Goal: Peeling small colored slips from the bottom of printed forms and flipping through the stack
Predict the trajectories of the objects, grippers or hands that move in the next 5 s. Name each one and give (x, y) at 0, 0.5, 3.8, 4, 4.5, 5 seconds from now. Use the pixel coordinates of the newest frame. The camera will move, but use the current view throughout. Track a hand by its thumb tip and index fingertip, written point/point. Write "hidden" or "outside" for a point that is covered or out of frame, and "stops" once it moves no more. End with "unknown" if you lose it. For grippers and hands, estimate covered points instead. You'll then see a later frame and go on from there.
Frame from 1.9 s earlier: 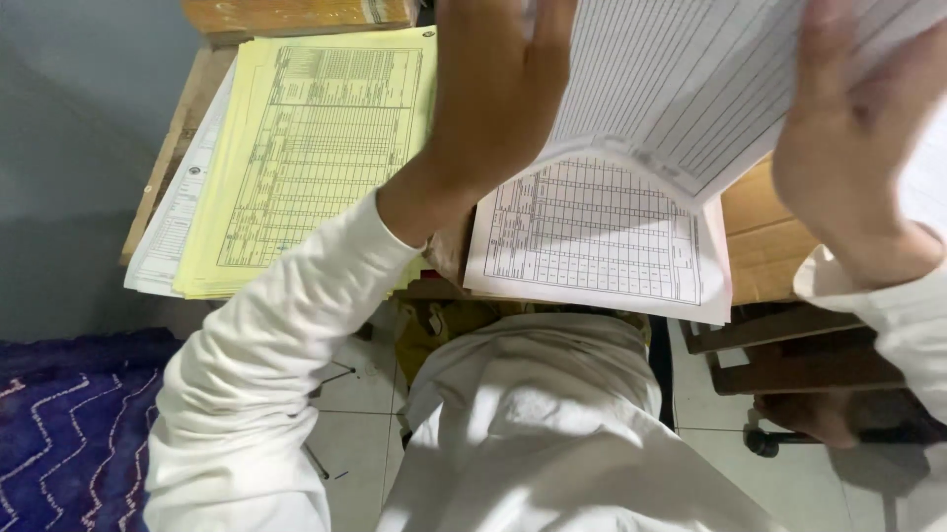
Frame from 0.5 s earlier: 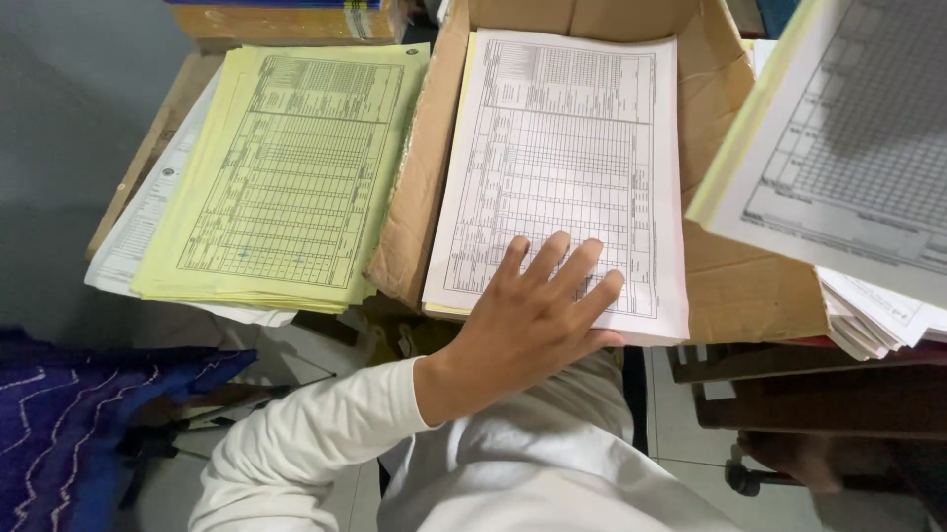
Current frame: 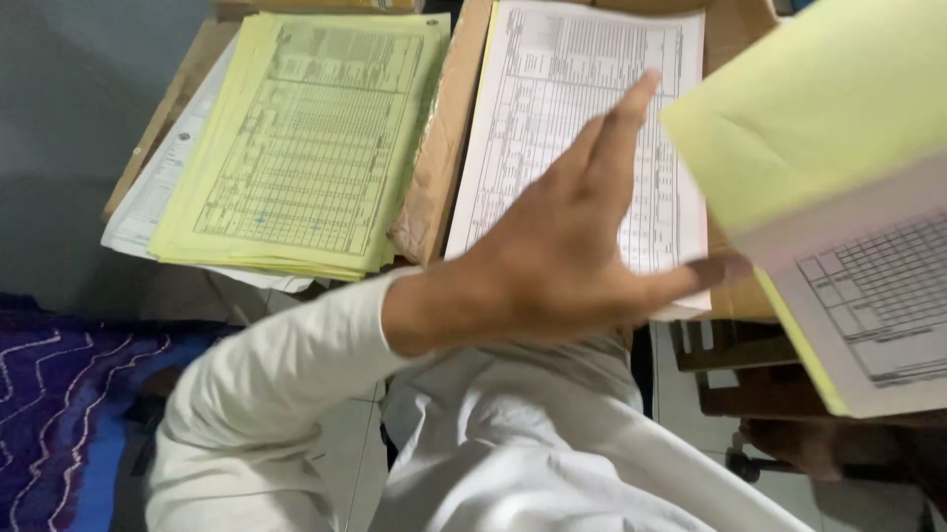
bundle of grid forms with colored copies: hidden (807, 82) outside outside (909, 171) (885, 177)
left hand: (740, 291)/(653, 71) (605, 13)/outside (876, 83)/(865, 58) (834, 90)/(819, 96) (786, 118)/(761, 125) (772, 131)/(786, 90)

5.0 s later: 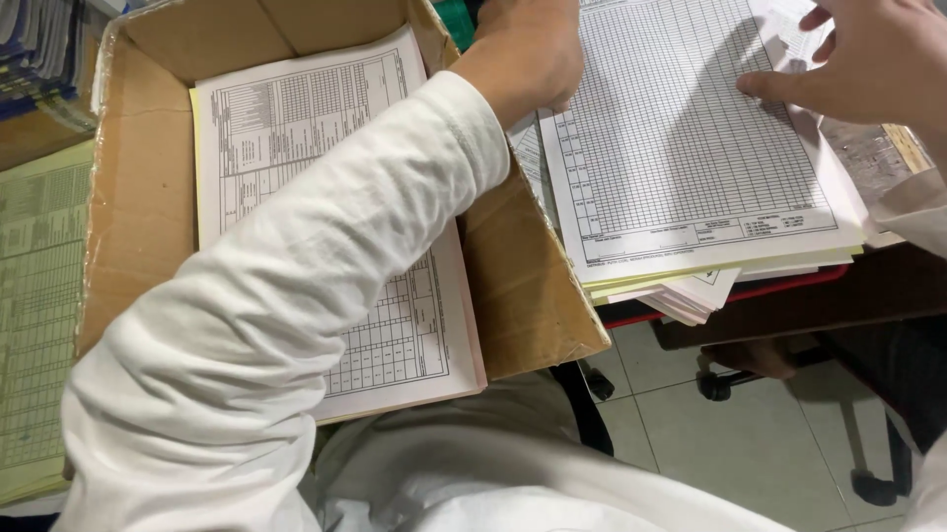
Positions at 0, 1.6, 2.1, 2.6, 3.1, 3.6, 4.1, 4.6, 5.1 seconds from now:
bundle of grid forms with colored copies: (688, 112) (647, 115) stops
sheaf of white, pink and yellow table forms: (303, 163) (303, 163) (303, 163) (303, 163) (317, 233) (325, 226) (325, 221) (319, 228) (321, 231)
left hand: (560, 105)/(554, 57) outside/(349, 478) (351, 436)/(330, 392) (346, 438)/(326, 378) (329, 447)/(319, 372) (294, 375)/(294, 378) (269, 381)/(285, 353) (281, 389)/(302, 358) (306, 417)/(293, 373)

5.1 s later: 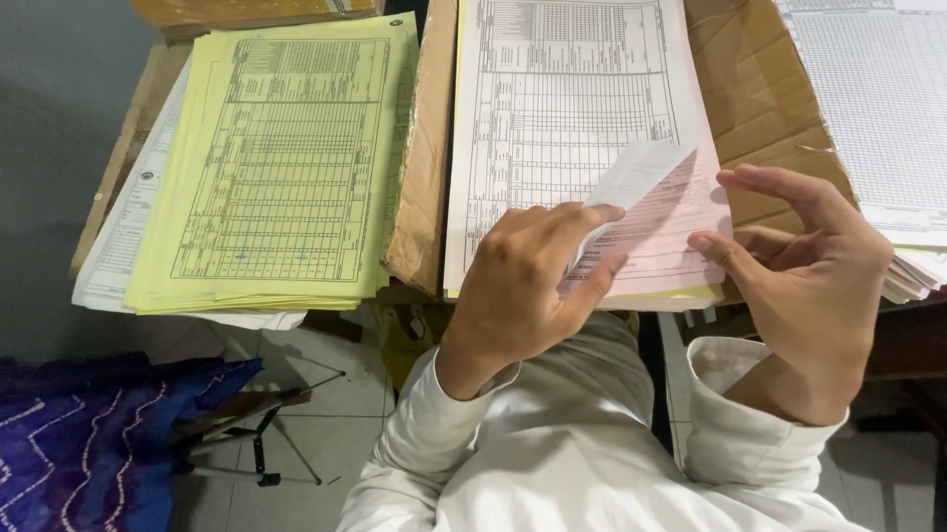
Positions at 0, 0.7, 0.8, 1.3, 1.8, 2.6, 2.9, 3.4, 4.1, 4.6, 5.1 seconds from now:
left hand: (623, 259)/(615, 218) (605, 239)/(597, 233) (599, 234)/(588, 230) (581, 228)/(591, 170) (651, 313)/(630, 217) (575, 243)/(621, 214) (583, 248)/(618, 215) (615, 259)/(623, 221) (607, 245)/(602, 238) (605, 241)/(588, 249) (599, 238)/(586, 227)
right hand: (692, 234)/(738, 175) (724, 271)/(745, 183) (699, 297)/(688, 222) (676, 260)/(712, 180) (693, 229)/(734, 178) (689, 295)/(672, 239) (690, 280)/(673, 243) (687, 267)/(669, 245) (695, 305)/(669, 237) (695, 285)/(672, 248) (710, 255)/(708, 230)

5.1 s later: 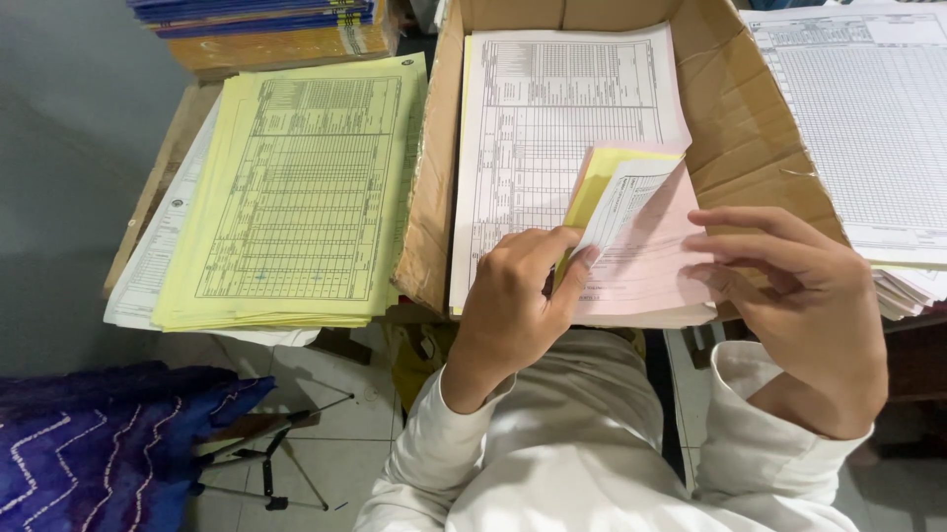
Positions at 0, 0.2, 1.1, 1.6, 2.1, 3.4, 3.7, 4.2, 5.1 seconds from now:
left hand: (592, 256)/(581, 246) (591, 256)/(581, 239) (592, 252)/(579, 257) (569, 237)/(562, 215) (641, 311)/(623, 255) (603, 273)/(621, 241) (585, 255)/(596, 214) (580, 260)/(615, 243) (594, 268)/(591, 261)
right hand: (700, 272)/(695, 247) (691, 266)/(718, 213) (698, 250)/(723, 213) (711, 279)/(736, 225) (686, 237)/(695, 205) (664, 262)/(711, 179) (678, 293)/(691, 211) (677, 295)/(667, 246) (693, 285)/(712, 207)

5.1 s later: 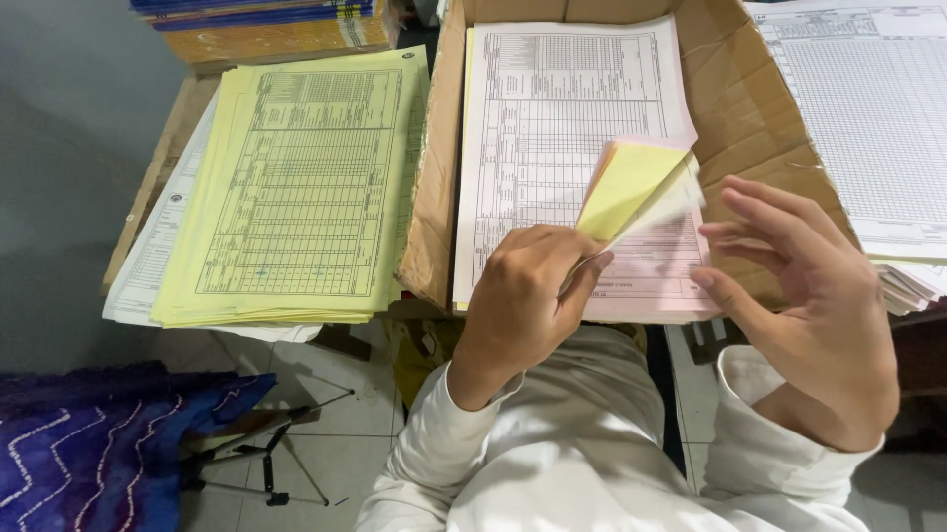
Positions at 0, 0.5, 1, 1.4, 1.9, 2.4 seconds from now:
left hand: (600, 262)/(597, 255) (592, 244)/(592, 216) (591, 245)/(593, 213) (593, 269)/(615, 242) (588, 248)/(597, 218) (584, 247)/(593, 189)
right hand: (699, 279)/(719, 200) (681, 288)/(675, 256) (685, 254)/(680, 249) (694, 236)/(714, 211) (683, 292)/(680, 226) (670, 286)/(673, 257)

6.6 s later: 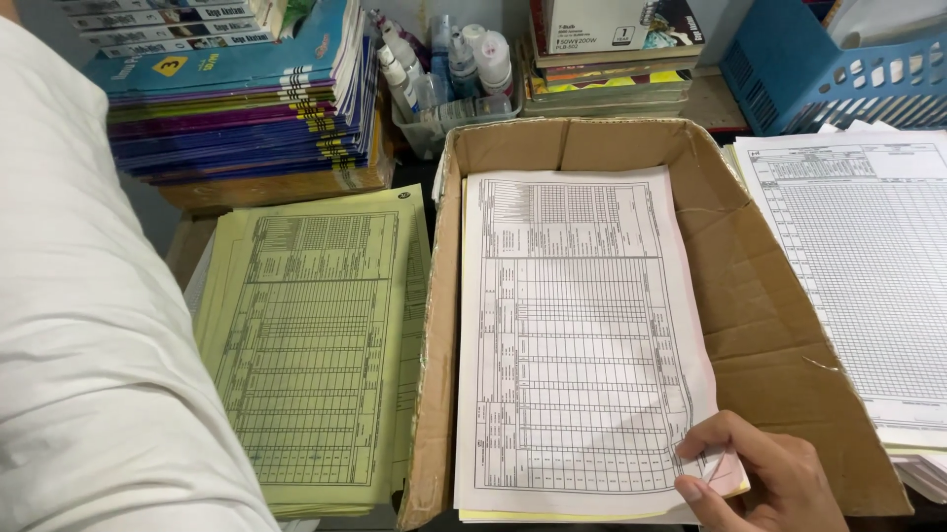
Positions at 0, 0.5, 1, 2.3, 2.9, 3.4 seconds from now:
sheaf of white, pink and yellow table forms: (580, 332) (582, 331) (591, 357) (585, 405) (586, 380) (586, 401)
right hand: (679, 480)/(690, 466) (680, 479)/(691, 468) (721, 491)/(693, 472) outside/(690, 456) (714, 510)/(703, 480) outside/(767, 491)

